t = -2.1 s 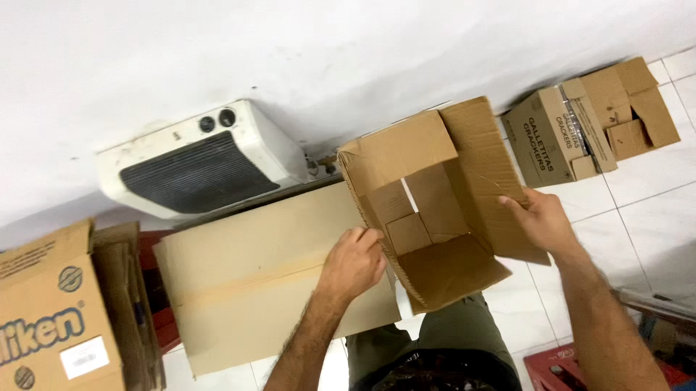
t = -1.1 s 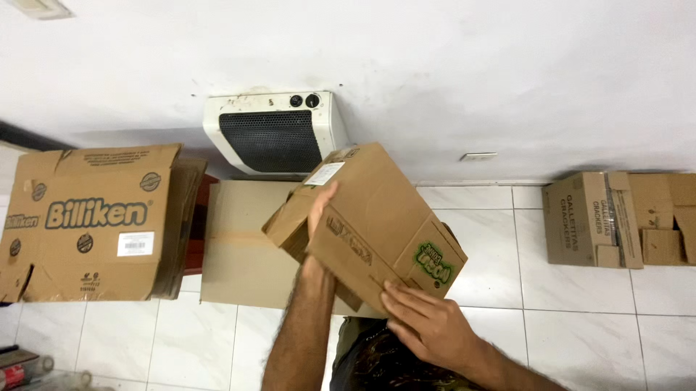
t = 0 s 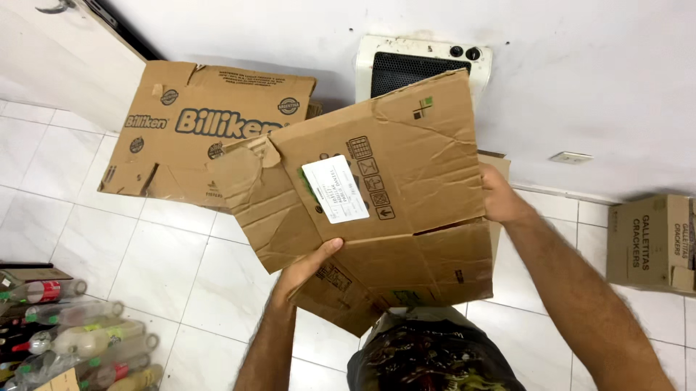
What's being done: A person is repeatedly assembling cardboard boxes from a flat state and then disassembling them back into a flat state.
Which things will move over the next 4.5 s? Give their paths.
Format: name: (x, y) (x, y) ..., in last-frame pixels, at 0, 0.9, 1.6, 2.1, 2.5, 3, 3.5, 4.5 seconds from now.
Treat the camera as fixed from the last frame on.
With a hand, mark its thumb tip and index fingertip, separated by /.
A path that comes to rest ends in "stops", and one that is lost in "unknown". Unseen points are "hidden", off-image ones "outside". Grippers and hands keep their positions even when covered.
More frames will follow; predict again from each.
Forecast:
small cardboard box with green logo and white label: (359, 201) (300, 188) (202, 132) (209, 125) stops
Galletitas Crackers cardboard box: (652, 242) (652, 242) (652, 242) (652, 242) (652, 242) (652, 242) (652, 242) (619, 247)
left hand: (348, 245)/(332, 246) (257, 240)/(251, 234) (159, 155)/(161, 159) (264, 169)/(259, 157) (407, 205)/(408, 196) (559, 292)/(558, 286) (668, 280)/(653, 274) (674, 263)/(656, 261)
right hand: (449, 194)/(440, 175) (394, 115)/(376, 117) (258, 169)/(261, 151) (283, 172)/(286, 153) (412, 211)/(415, 190) (589, 290)/(589, 281) (681, 294)/(678, 290) (677, 277)/outside

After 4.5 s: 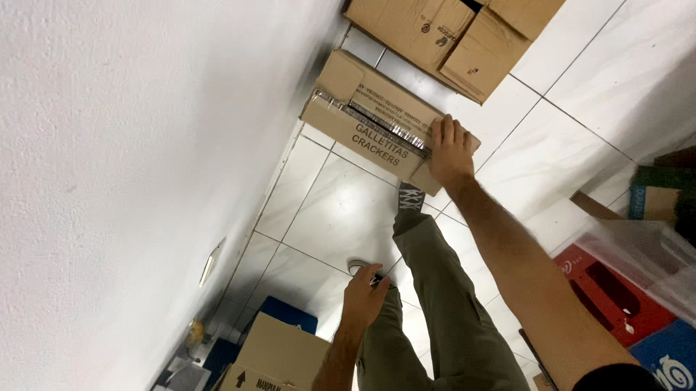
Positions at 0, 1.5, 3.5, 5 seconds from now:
Galletitas Crackers cardboard box: (381, 122) outside outside outside
left hand: (387, 278)/(382, 265) outside outside outside
right hand: (432, 158)/(437, 119) outside outside outside

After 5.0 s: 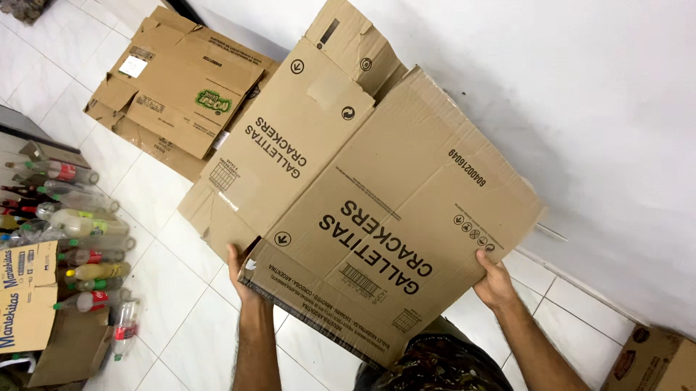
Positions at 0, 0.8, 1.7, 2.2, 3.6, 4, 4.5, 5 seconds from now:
Galletitas Crackers cardboard box: (353, 201) (334, 192) (192, 89) stops
Dos Hermanos brown cardboard box: (658, 364) (658, 364) (658, 364) (658, 364) (658, 364) (658, 364) (627, 368) (610, 379)
left hand: (231, 248)/(252, 237) (300, 288)/(294, 280) (164, 139)/(163, 143) (173, 148)/(145, 148) outside outside outside outside
right hand: (479, 250)/(474, 232) (435, 230)/(426, 216) (256, 129)/(265, 121) (275, 168)/(282, 162) outside outside outside outside

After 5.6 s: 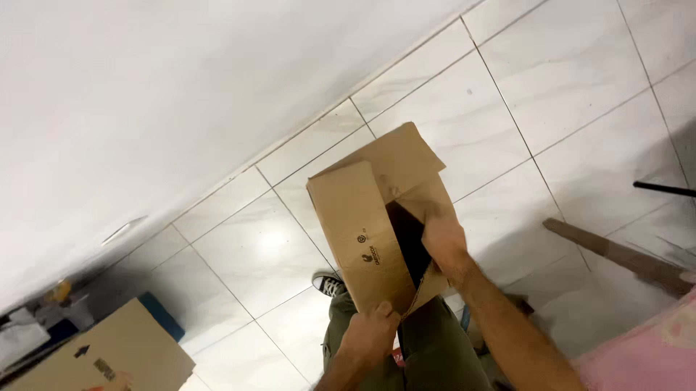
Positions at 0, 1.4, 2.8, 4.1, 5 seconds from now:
Dos Hermanos brown cardboard box: (383, 223) outside outside outside outside
left hand: (389, 326)/(389, 327) outside outside outside outside
right hand: (432, 228)/(429, 212) outside outside outside outside

